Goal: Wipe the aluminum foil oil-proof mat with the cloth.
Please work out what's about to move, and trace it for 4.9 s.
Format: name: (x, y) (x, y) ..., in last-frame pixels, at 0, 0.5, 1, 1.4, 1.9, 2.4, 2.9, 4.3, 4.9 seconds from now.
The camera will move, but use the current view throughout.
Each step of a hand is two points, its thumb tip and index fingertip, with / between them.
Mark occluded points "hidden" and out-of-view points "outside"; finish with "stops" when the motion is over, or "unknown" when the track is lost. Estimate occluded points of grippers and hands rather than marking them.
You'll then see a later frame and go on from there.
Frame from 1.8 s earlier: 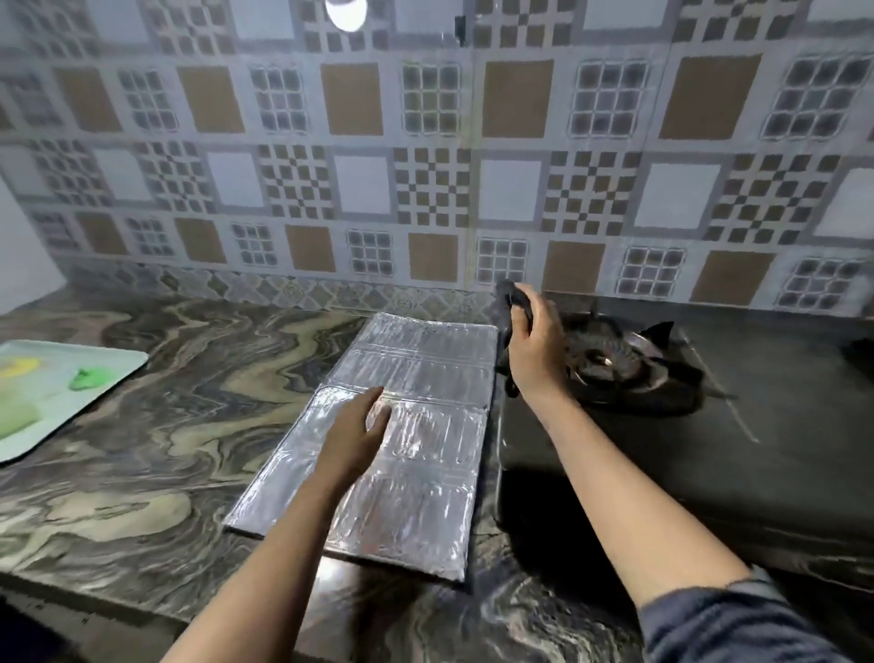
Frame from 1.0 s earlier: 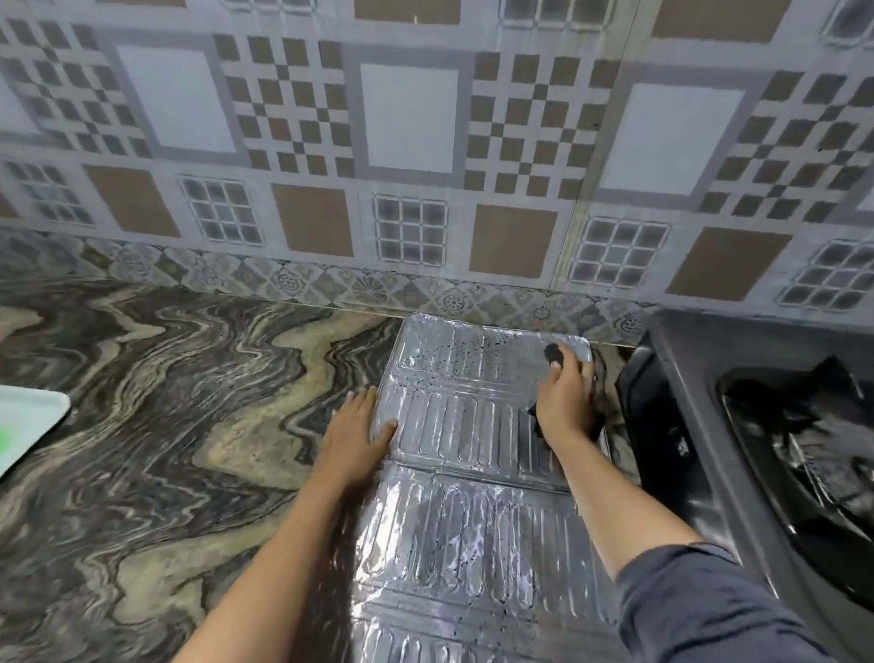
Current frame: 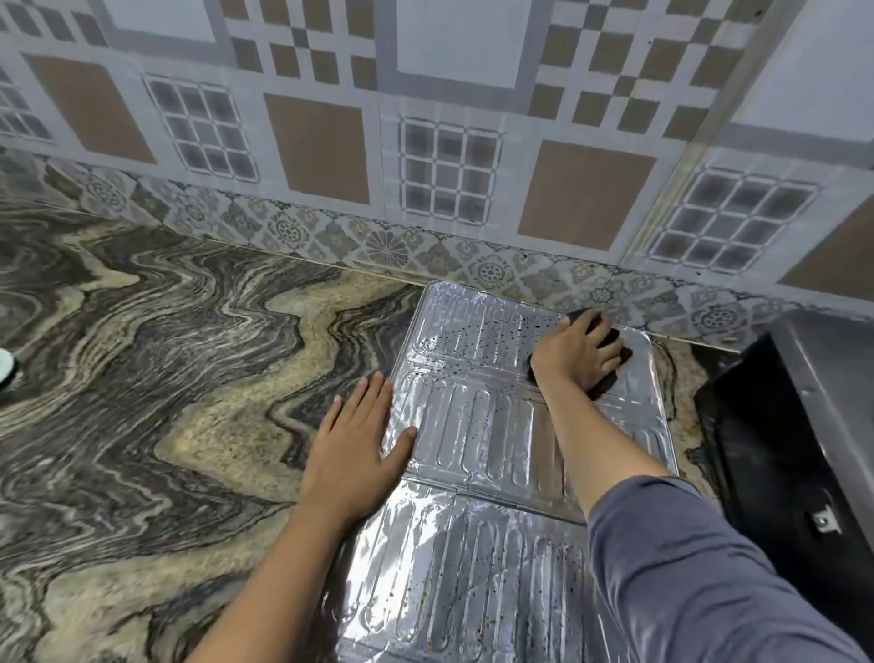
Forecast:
black cloth: (580, 350) (511, 336) (433, 328) (575, 353) (559, 374) (414, 371) (565, 404) (489, 381) (530, 402)
left hand: (410, 425)/(389, 367) (411, 424)/(388, 368) (412, 421)/(386, 367) (411, 427)/(390, 368) (401, 441)/(373, 385) (393, 448)/(365, 393) (395, 450)/(368, 396) (386, 481)/(365, 418) (385, 479)/(361, 419)
right hand: (570, 324)/(596, 314) (497, 315)/(517, 298) (419, 322)/(408, 297) (567, 345)/(568, 319) (536, 356)/(553, 335) (405, 370)/(383, 347) (544, 394)/(555, 363) (467, 369)/(488, 341) (522, 406)/(514, 372)

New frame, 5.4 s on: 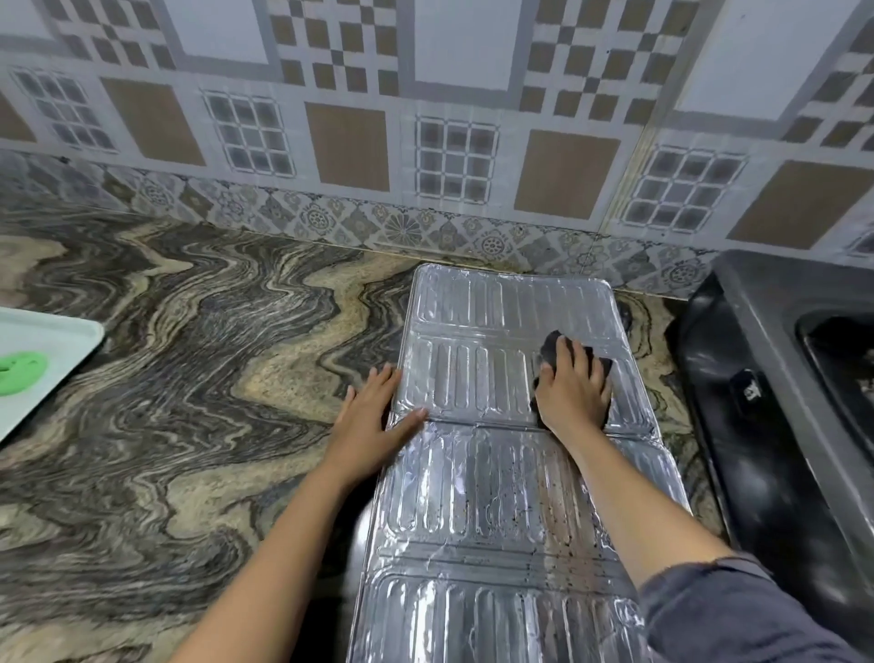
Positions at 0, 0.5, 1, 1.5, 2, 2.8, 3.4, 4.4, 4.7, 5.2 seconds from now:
black cloth: (568, 369) (520, 361) (443, 372) (581, 383) (527, 382) (483, 371) (430, 384) (587, 390) (610, 384) (619, 354)
left hand: (427, 410)/(400, 362) (425, 442)/(392, 387) (425, 442)/(390, 388) (428, 443)/(393, 389) (428, 447)/(393, 391) (416, 453)/(383, 399) (415, 451)/(381, 400) (417, 455)/(385, 404) (415, 456)/(385, 404) (413, 459)/(379, 409)
right hand: (549, 363)/(563, 338) (488, 355)/(510, 329) (445, 382)/(419, 359) (569, 390)/(577, 358) (501, 383)/(512, 349) (454, 366)/(458, 334) (430, 396)/(399, 375) (578, 399)/(559, 368) (599, 386)/(590, 353) (624, 354)/(625, 326)

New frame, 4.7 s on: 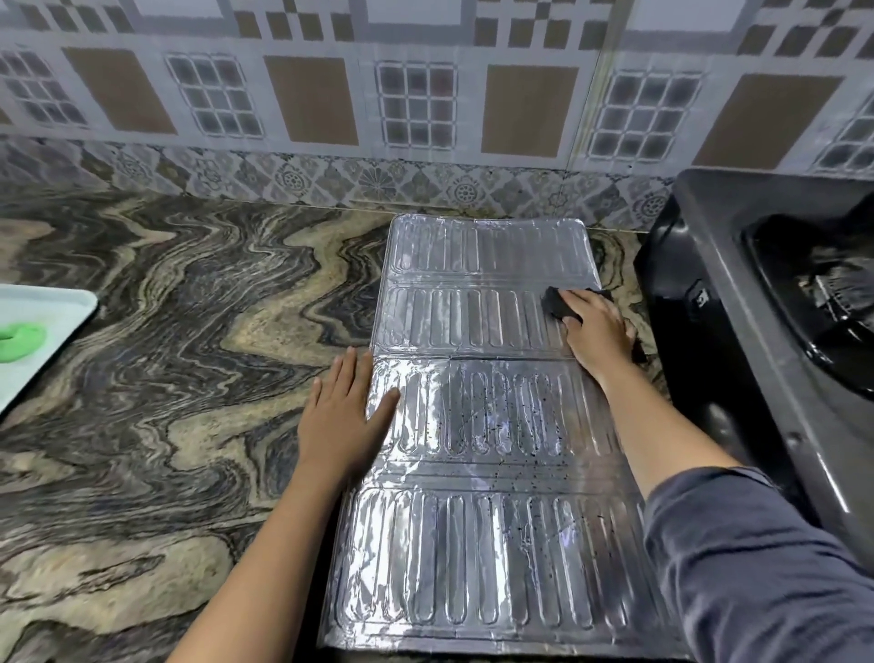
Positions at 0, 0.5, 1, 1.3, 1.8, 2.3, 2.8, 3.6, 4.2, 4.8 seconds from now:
black cloth: (580, 314) (588, 285) (585, 295) (582, 407) (583, 411) (551, 410) (528, 414) (404, 419) (565, 428) (591, 462)
left hand: (394, 388)/(364, 345) (391, 390)/(359, 350) (382, 401)/(351, 365) (369, 483)/(338, 429) (372, 508)/(340, 452) (372, 512)/(341, 451) (372, 538)/(332, 475) (372, 534)/(329, 473) (384, 539)/(346, 475) (358, 556)/(340, 489)
right hand: (570, 317)/(561, 288) (592, 284)/(593, 257) (593, 288)/(594, 253) (583, 396)/(587, 362) (561, 394)/(572, 362) (521, 387)/(529, 359) (500, 389)/(506, 361) (361, 414)/(344, 383) (539, 422)/(533, 386) (566, 445)/(570, 411)

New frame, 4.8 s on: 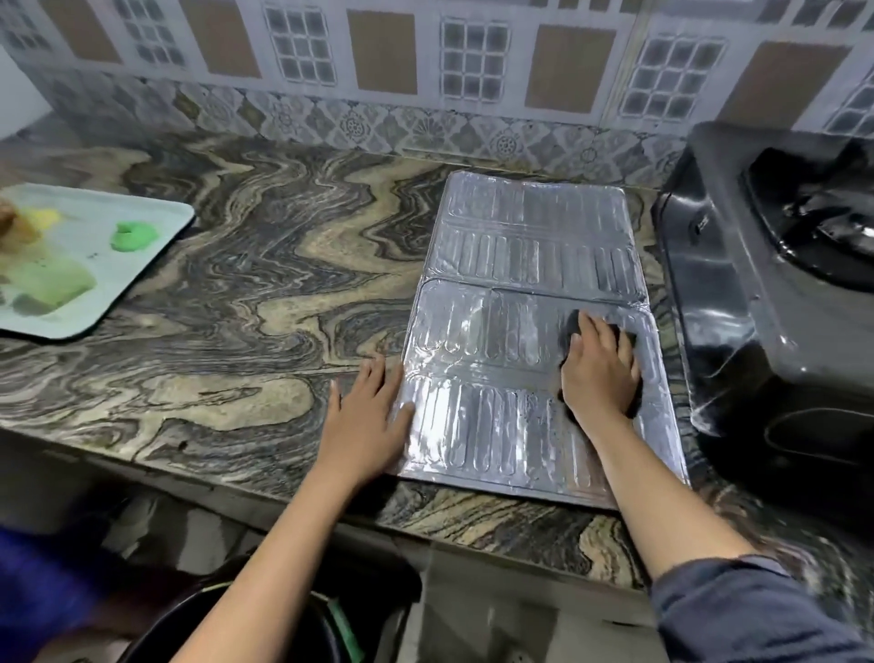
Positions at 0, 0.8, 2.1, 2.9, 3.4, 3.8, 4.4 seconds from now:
black cloth: (598, 353) (436, 341) (598, 418) (560, 424) (546, 425) (449, 403) (445, 459)
left hand: (410, 397)/(396, 352) (390, 405)/(383, 360) (398, 414)/(390, 368) (389, 427)/(388, 381) (384, 447)/(381, 399) (377, 447)/(378, 400) (375, 447)/(380, 399)
right hand: (579, 336)/(584, 314) (407, 339)/(395, 316) (568, 404)/(577, 370) (535, 418)/(537, 380) (518, 413)/(532, 379) (425, 402)/(416, 367) (436, 482)/(403, 452)

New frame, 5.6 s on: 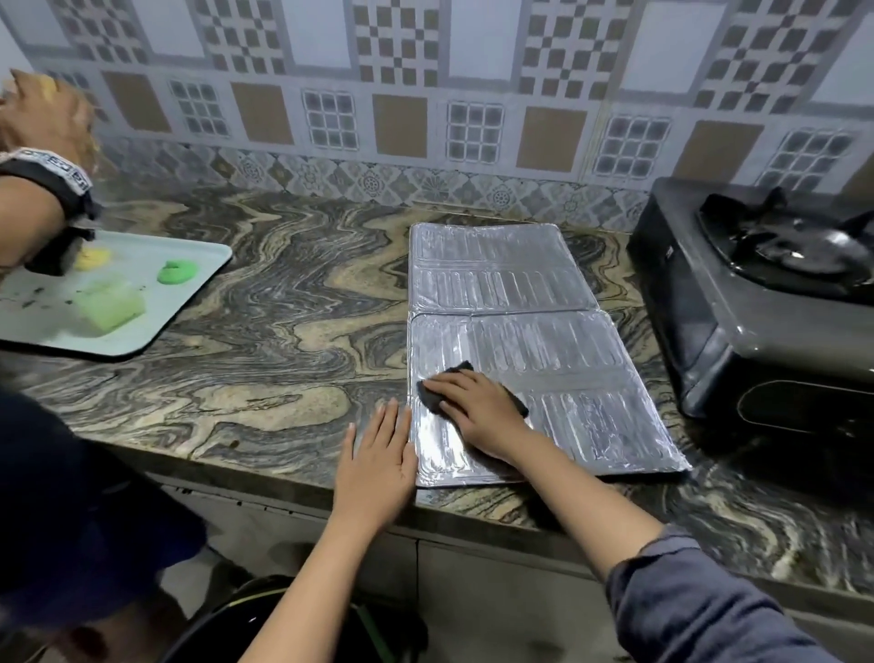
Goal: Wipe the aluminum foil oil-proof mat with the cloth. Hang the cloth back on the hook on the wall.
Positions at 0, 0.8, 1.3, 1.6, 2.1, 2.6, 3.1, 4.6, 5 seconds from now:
black cloth: (462, 392) (514, 379) (497, 320) (520, 288) (634, 214) (674, 139) outside outside outside
left hand: (407, 445)/(404, 398) (439, 364)/(440, 337) (471, 272)/(475, 267) (512, 219)/(519, 210) (589, 219)/(594, 204) (626, 106)/(638, 96) outside outside outside
right hand: (440, 399)/(425, 378) (504, 354)/(488, 333) (519, 289)/(497, 256) (533, 265)/(533, 223) (650, 149)/(645, 143) (706, 95)/(694, 93) outside outside outside

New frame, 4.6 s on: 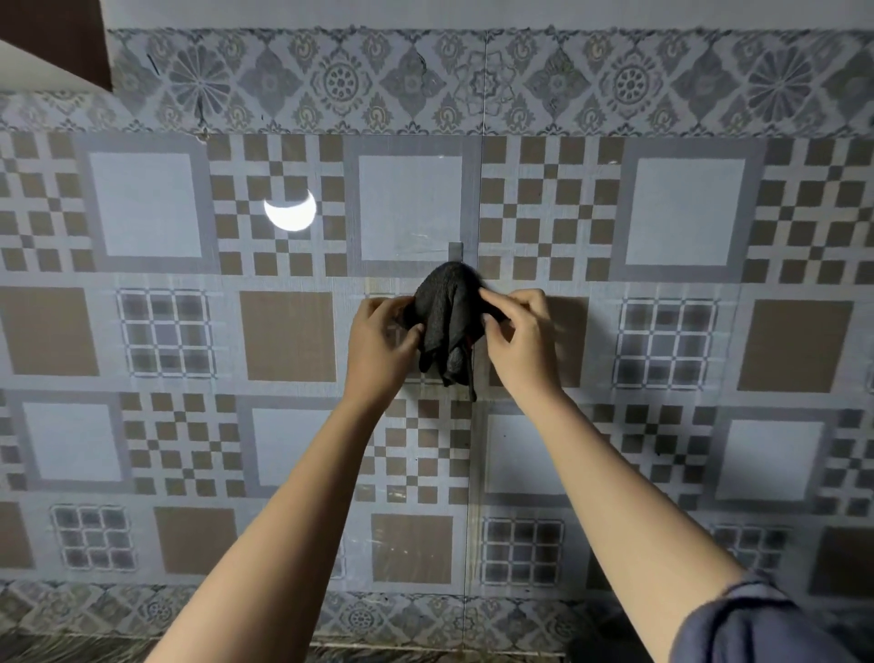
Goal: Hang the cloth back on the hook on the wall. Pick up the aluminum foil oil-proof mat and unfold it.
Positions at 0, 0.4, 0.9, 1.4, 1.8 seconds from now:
black cloth: (449, 321) (449, 319) (452, 342) hidden hidden
left hand: (421, 322)/(418, 297) (411, 304)/(389, 276) outside outside outside
right hand: (489, 314)/(483, 285) (497, 307)/(485, 283) outside outside outside

